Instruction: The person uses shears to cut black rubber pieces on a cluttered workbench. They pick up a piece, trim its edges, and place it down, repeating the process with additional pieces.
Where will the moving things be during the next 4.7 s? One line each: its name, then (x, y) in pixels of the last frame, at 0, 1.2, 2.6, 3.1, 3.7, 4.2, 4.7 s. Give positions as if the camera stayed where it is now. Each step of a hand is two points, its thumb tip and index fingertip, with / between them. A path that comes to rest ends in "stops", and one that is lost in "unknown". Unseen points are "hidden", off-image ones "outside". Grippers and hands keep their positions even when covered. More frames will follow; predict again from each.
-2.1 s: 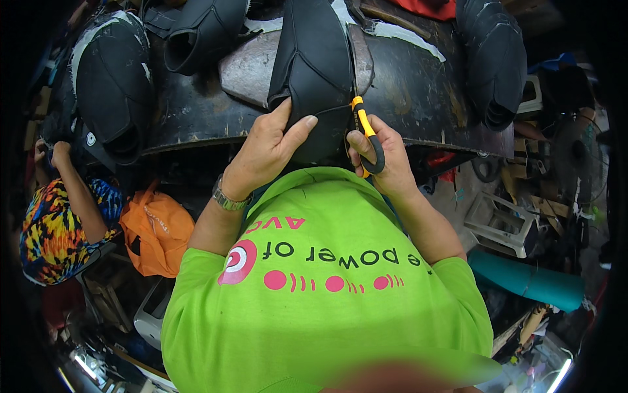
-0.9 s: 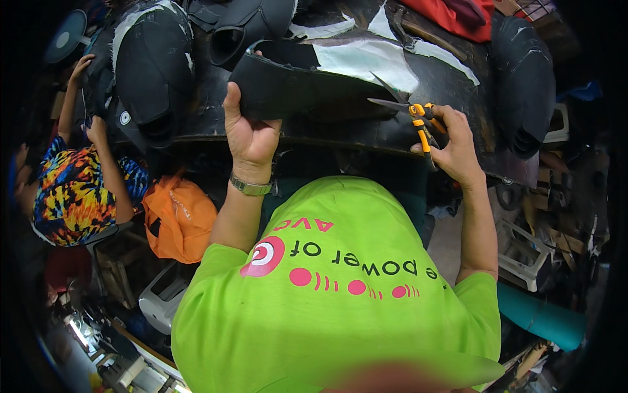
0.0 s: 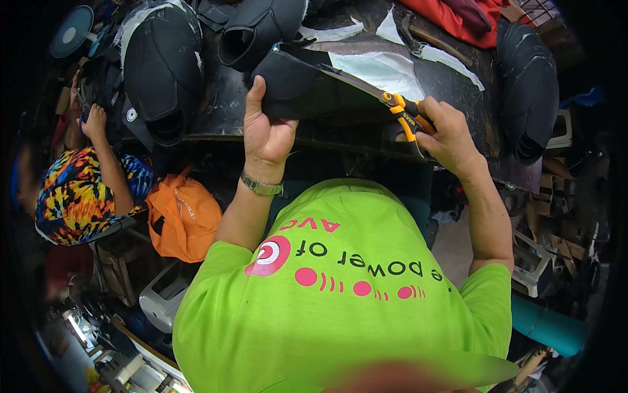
yellow and black shears: (394, 102) (391, 108) (405, 112) (412, 124) (456, 106) (464, 112) (483, 87)
black shoe upper with white lining: (332, 84) (336, 90) (341, 90) (343, 90) (392, 116) (393, 114) (400, 116)
left hand: (252, 80)/(268, 67) (266, 85)/(280, 73) (266, 82)/(276, 70) (265, 96)/(281, 81) (371, 214)/(382, 189) (348, 101)/(354, 91) (375, 104)/(380, 92)
right hand: (416, 134)/(425, 118) (405, 142)/(420, 125) (419, 146)/(428, 131) (426, 151)/(435, 140) (443, 116)/(438, 109) (446, 135)/(436, 105) (449, 116)/(449, 86)

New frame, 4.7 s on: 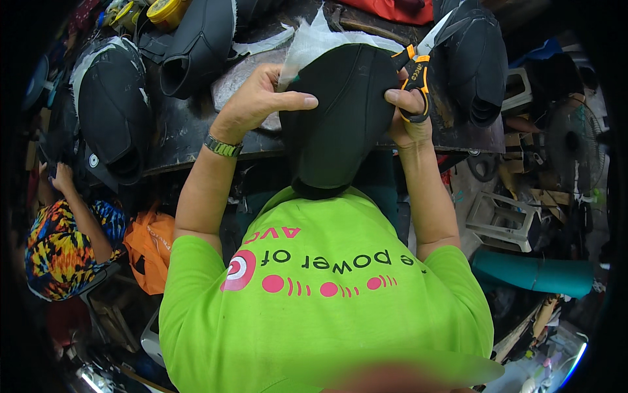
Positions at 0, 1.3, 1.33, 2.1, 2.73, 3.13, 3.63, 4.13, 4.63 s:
yellow and black shears: (418, 59) (456, 63) (459, 67) (441, 56) (328, 153) (337, 153) (337, 150) (337, 155) (337, 140)
black shoe upper with white lining: (339, 108) (343, 114) (344, 114) (307, 99) (258, 119) (264, 118) (264, 119) (265, 121) (273, 122)
left hand: (311, 102)/(314, 89) (341, 110)/(346, 82) (341, 108)/(344, 82) (275, 60)/(285, 37) (207, 73)/(209, 51) (219, 78)/(220, 53) (219, 79)/(216, 57) (220, 81)/(216, 56) (238, 75)/(239, 49)
right hand: (388, 96)/(384, 67) (406, 84)/(419, 64) (405, 85)/(425, 66) (397, 84)/(404, 64) (335, 187)/(321, 171) (345, 188)/(330, 168) (336, 185)/(338, 165) (337, 189)/(341, 173) (334, 173)/(332, 159)

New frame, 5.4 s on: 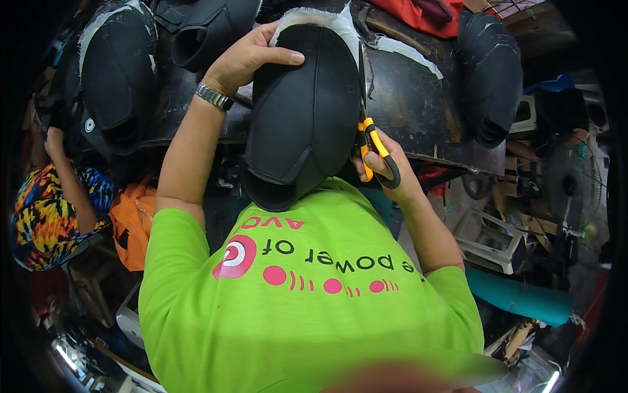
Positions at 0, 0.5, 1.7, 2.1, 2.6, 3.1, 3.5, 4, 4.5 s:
yellow and black shears: (367, 125) (380, 121) (408, 144) (409, 157) (365, 146) (384, 158) (376, 168) (373, 172) (368, 170)
black shoe upper with white lining: (306, 110) (310, 117) (312, 143) (292, 120) (280, 101) (272, 93) stops
left hand: (298, 59)/(310, 35) (319, 71)/(337, 34) (340, 112)/(390, 72) (338, 107)/(404, 90) (334, 88)/(361, 67) (321, 140)/(343, 98) (317, 121)/(337, 97) (319, 125)/(337, 98) (322, 117)/(343, 88)
right hand: (361, 155)/(353, 142) (379, 154)/(368, 135) (420, 175)/(416, 163) (415, 186)/(402, 165) (373, 158)/(363, 170) (399, 171)/(380, 181) (391, 178)/(374, 190) (385, 183)/(371, 191) (378, 186)/(369, 190)

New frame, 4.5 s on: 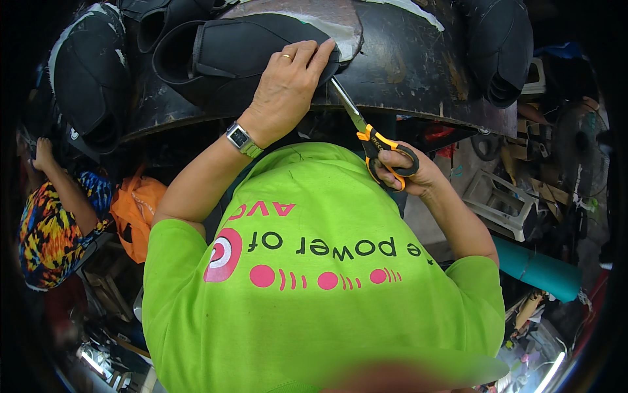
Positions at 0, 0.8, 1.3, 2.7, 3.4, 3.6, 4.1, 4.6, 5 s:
yellow and black shears: (366, 133) (371, 124) (360, 115) (357, 114) (353, 115) (348, 112) (352, 120) (350, 122) (343, 113)
black shoe upper with white lining: (247, 59) (241, 58) (246, 61) (242, 73) (244, 83) (245, 85) (239, 89) stops
left hand: (309, 79)/(328, 45) (287, 86)/(319, 59) (296, 92)/(324, 68) (291, 109)/(317, 87) (292, 133)/(316, 115) (294, 143)/(315, 128) (288, 157)/(309, 140) (287, 161)/(310, 148) unknown
right hand: (378, 150)/(368, 154) (389, 141)/(372, 156) (380, 125)/(368, 149) (377, 123)/(363, 140) (371, 128)/(355, 140) (370, 129)/(350, 139) (367, 144)/(345, 134) (364, 148)/(342, 136) (356, 141)/(342, 133)

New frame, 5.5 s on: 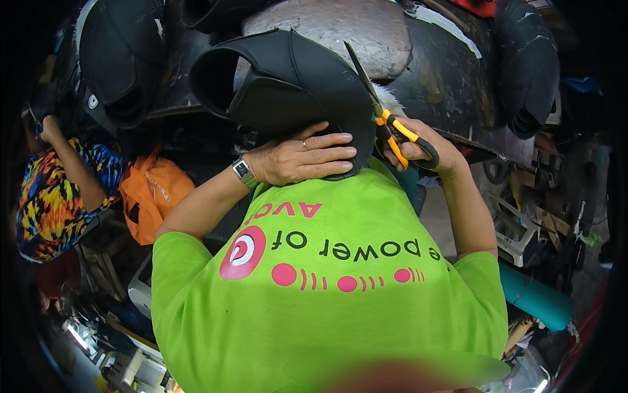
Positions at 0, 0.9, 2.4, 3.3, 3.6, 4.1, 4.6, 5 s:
yellow and black shears: (384, 117) (386, 113) (396, 85) (411, 89) (421, 89) (435, 105) (410, 132) (402, 132)
black shoe upper with white lining: (287, 90) (289, 94) (315, 40) (362, 62) (363, 63) (327, 35) (334, 57) (340, 59)
left hand: (321, 170)/(346, 166) (319, 170)/(344, 167) (287, 16)/outside (288, 8)/outside (305, 23)/(345, 13) (351, 33)/(354, 27) (337, 78)/(348, 29) (343, 69)/(344, 38)
right hand: (394, 149)/(375, 134) (392, 142)/(399, 136) (392, 113)/(384, 106) (409, 119)/(432, 113) (419, 115)/(439, 111) (424, 132)/(438, 134) (411, 161)/(429, 153) (397, 158)/(406, 152)

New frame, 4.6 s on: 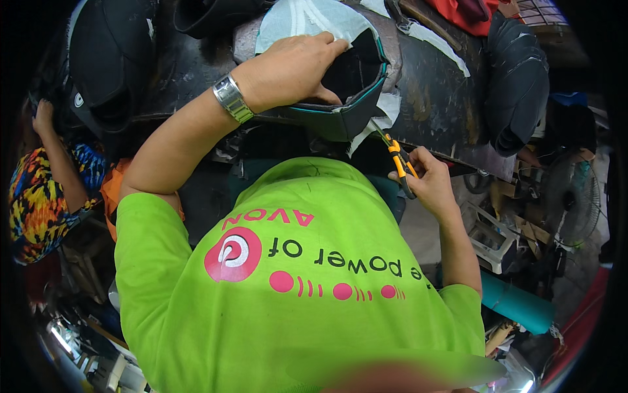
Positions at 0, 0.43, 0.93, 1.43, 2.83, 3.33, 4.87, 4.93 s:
yellow and black shears: (394, 147) (386, 147) (415, 161) (426, 166) (424, 133) (425, 135) (423, 141) (423, 141)
black shoe upper with white lining: (324, 71) (330, 73) (337, 79) (336, 80) (337, 90) stops
left hand: (326, 91)/(341, 43) (332, 83)/(337, 52) (341, 80)/(357, 48) (348, 80)/(370, 48) (355, 84)/(369, 76) (354, 91)/(360, 78) (376, 91)/(374, 85) (378, 91)/(376, 86)
right hand: (393, 176)/(411, 169) (380, 173)/(389, 168) (412, 188)/(430, 179) (441, 188)/(446, 173) (416, 152)/(440, 143) (413, 154)/(438, 147) (426, 156)/(441, 145) (424, 157)/(442, 147)

